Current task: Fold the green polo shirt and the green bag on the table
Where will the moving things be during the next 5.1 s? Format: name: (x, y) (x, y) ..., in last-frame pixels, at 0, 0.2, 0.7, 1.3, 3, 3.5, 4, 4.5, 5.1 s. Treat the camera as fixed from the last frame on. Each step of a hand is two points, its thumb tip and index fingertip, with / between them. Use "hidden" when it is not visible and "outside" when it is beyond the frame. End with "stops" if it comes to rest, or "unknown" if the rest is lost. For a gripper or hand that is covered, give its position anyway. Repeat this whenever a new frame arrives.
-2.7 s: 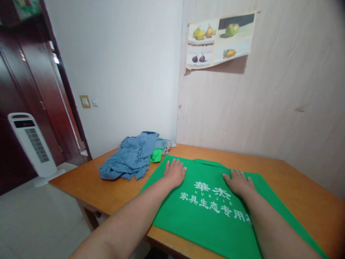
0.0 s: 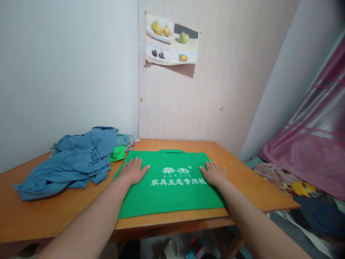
left hand: (149, 167)/(141, 160) (149, 167)/(141, 160) (149, 167)/(140, 160) (149, 167)/(141, 160) (173, 183)/(164, 170) (151, 182)/(141, 171) (140, 183)/(132, 173) (174, 189)/(169, 178) (156, 190)/(148, 176)
right hand: (199, 167)/(205, 163) (183, 175)/(187, 167) (202, 180)/(205, 172) (216, 180)/(219, 174) unknown

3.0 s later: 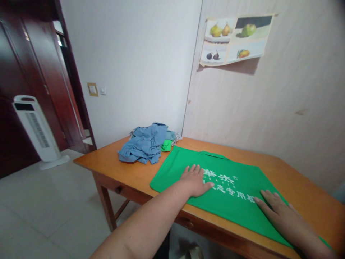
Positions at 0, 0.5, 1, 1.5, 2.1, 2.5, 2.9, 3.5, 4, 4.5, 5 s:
left hand: (213, 184)/(204, 169) (191, 175)/(182, 163) (181, 173)/(175, 163) (213, 190)/(208, 178) (195, 184)/(188, 169) (190, 182)/(183, 168) (185, 182)/(178, 167) (178, 180)/(169, 166) (203, 180)/(200, 170) (194, 178)/(188, 166) (193, 177)/(186, 164)

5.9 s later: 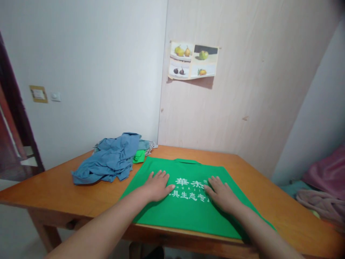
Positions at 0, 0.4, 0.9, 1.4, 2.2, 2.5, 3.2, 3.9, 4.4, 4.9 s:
left hand: (175, 186)/(170, 176) (185, 179)/(181, 171) (175, 173)/(169, 169) (183, 172)/(182, 169) (185, 172)/(184, 168) (186, 173)/(183, 167) (184, 171)/(174, 164) unknown
right hand: (205, 188)/(208, 181) (190, 177)/(194, 172) (207, 173)/(211, 171) (196, 171)/(199, 166) (192, 173)/(197, 167) (192, 174)/(197, 167) (192, 174)/(197, 167) (202, 171)/(207, 167) (211, 169)/(216, 167) (219, 169)/(224, 169)

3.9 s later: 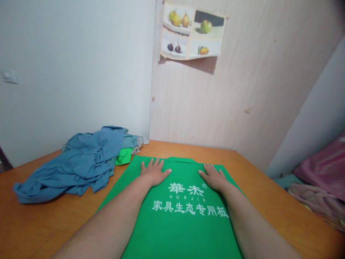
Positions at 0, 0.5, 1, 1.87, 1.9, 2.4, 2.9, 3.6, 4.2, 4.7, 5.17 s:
right hand: (199, 172)/(204, 166) (209, 168)/(214, 166) (217, 168)/(222, 167) (212, 167)/(217, 167) (212, 167)/(217, 166) (197, 171)/(202, 166) (216, 168)/(217, 167) (191, 173)/(194, 165) (211, 167)/(214, 169) (187, 173)/(187, 165) (188, 173)/(190, 166)

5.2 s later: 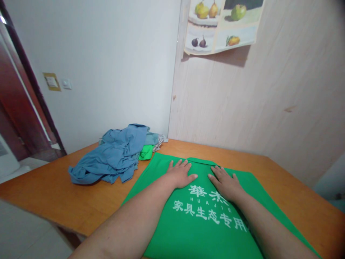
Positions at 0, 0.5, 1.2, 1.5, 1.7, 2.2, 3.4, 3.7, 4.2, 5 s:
green polo shirt with white lettering: (204, 209) (204, 209) (204, 209) (204, 209) (204, 209) (205, 198) (209, 215) (208, 213) (204, 214) (203, 213)
left hand: (198, 176)/(192, 165) (183, 162)/(179, 159) (169, 164)/(169, 156) (169, 165)/(168, 159) (169, 164)/(167, 160) (170, 152)/(169, 150) (148, 205)/(155, 205) (163, 212)/(175, 204) (170, 212)/(176, 208) (165, 219)/(167, 219)
right hand: (209, 176)/(211, 168) (226, 170)/(227, 164) (238, 177)/(230, 168) (238, 178)/(233, 175) (236, 175)/(234, 174) (244, 166)/(243, 165) (284, 240)/(277, 225) (285, 237)/(272, 220) (293, 241)/(282, 226) outside/(310, 249)

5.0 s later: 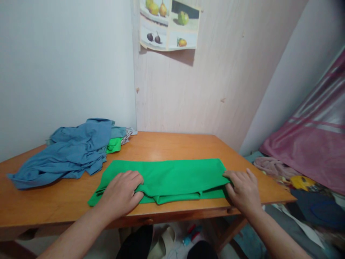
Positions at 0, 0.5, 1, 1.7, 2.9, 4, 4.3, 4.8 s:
right hand: (229, 183)/(223, 177) (232, 189)/(227, 187) (211, 155)/(207, 158) (202, 170)/(207, 162) (183, 174)/(185, 164) (182, 195)/(180, 193) (184, 187)/(181, 188) (188, 199)/(186, 201)

